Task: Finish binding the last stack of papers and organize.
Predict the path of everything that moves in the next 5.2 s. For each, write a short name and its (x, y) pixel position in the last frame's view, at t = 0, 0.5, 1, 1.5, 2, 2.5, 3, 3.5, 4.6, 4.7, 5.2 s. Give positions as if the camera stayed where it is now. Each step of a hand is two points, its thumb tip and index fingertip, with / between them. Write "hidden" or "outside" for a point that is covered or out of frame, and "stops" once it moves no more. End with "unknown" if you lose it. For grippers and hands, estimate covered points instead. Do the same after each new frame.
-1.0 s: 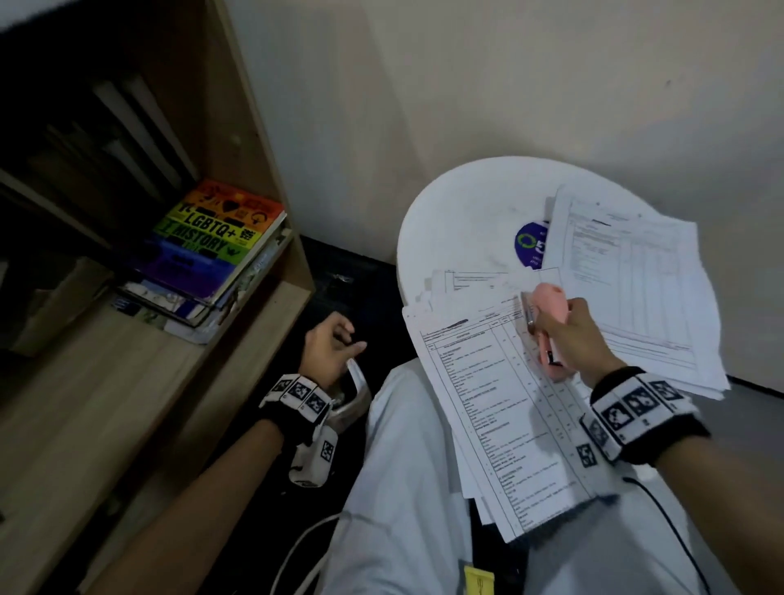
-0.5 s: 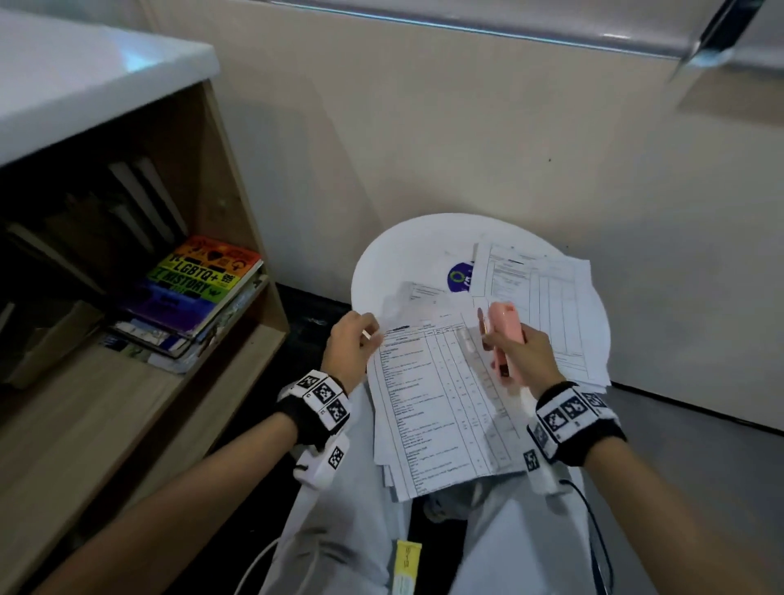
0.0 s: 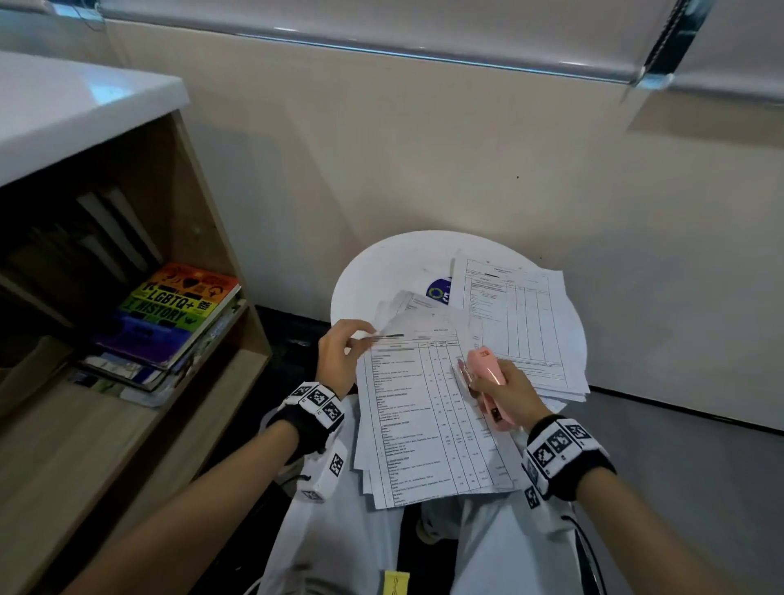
pink stapler: (489, 385) (487, 383) (503, 387) (501, 379) (519, 313) (490, 297) (475, 298) (445, 298) (410, 196) (412, 194) (395, 202)
stack of printed forms: (431, 411) (440, 415) (437, 402) (437, 408) (436, 289) (430, 281) (408, 285) (386, 285) (442, 374) stops
left hand: (369, 337)/(373, 335) (385, 331)/(386, 345) (384, 350)/(378, 330) (383, 346)/(389, 346) (374, 252)/(352, 226) (378, 243)/(376, 232) (352, 243)/(351, 229) (333, 250)/(327, 240) (366, 283)/(370, 299) (366, 280)/(370, 296) (374, 281)/(378, 293)
right hand: (474, 382)/(482, 366) (472, 379)/(473, 379) (488, 380)/(491, 379) (484, 369)/(487, 368) (496, 307)/(496, 286) (469, 294)/(476, 264) (453, 295)/(459, 266) (424, 299)/(437, 259) (402, 160)/(399, 182) (402, 159)/(399, 180) (375, 171)/(376, 184)

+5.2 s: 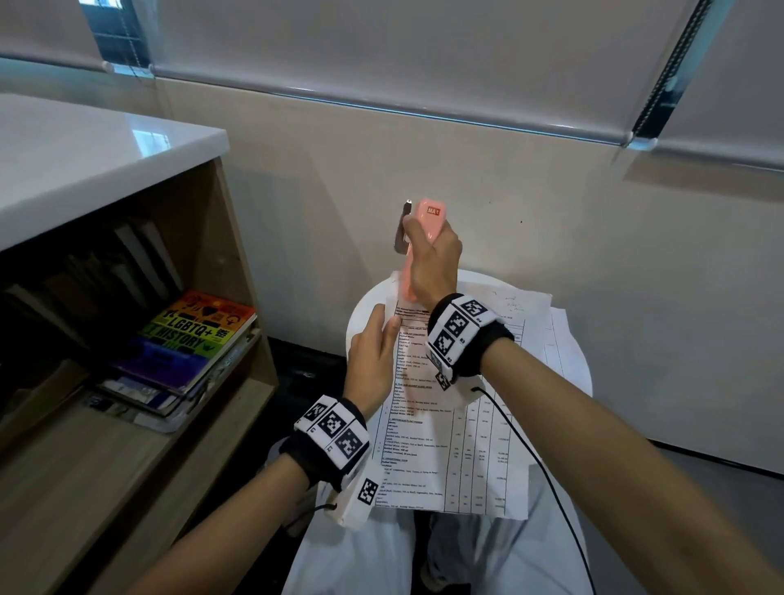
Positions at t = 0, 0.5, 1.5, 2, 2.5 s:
pink stapler: (420, 243) (509, 242) (564, 370) (486, 359) (516, 365)
stack of printed forms: (456, 402) (443, 396) (519, 362) (451, 357) (439, 358)
left hand: (399, 313)/(400, 324) (391, 314)/(398, 316) (480, 356)/(455, 339) (418, 357)/(386, 342) (403, 359)/(373, 339)
right hand: (403, 217)/(404, 227) (510, 211)/(528, 209) (552, 346)/(563, 362) (473, 336)/(484, 348) (505, 344)/(511, 358)

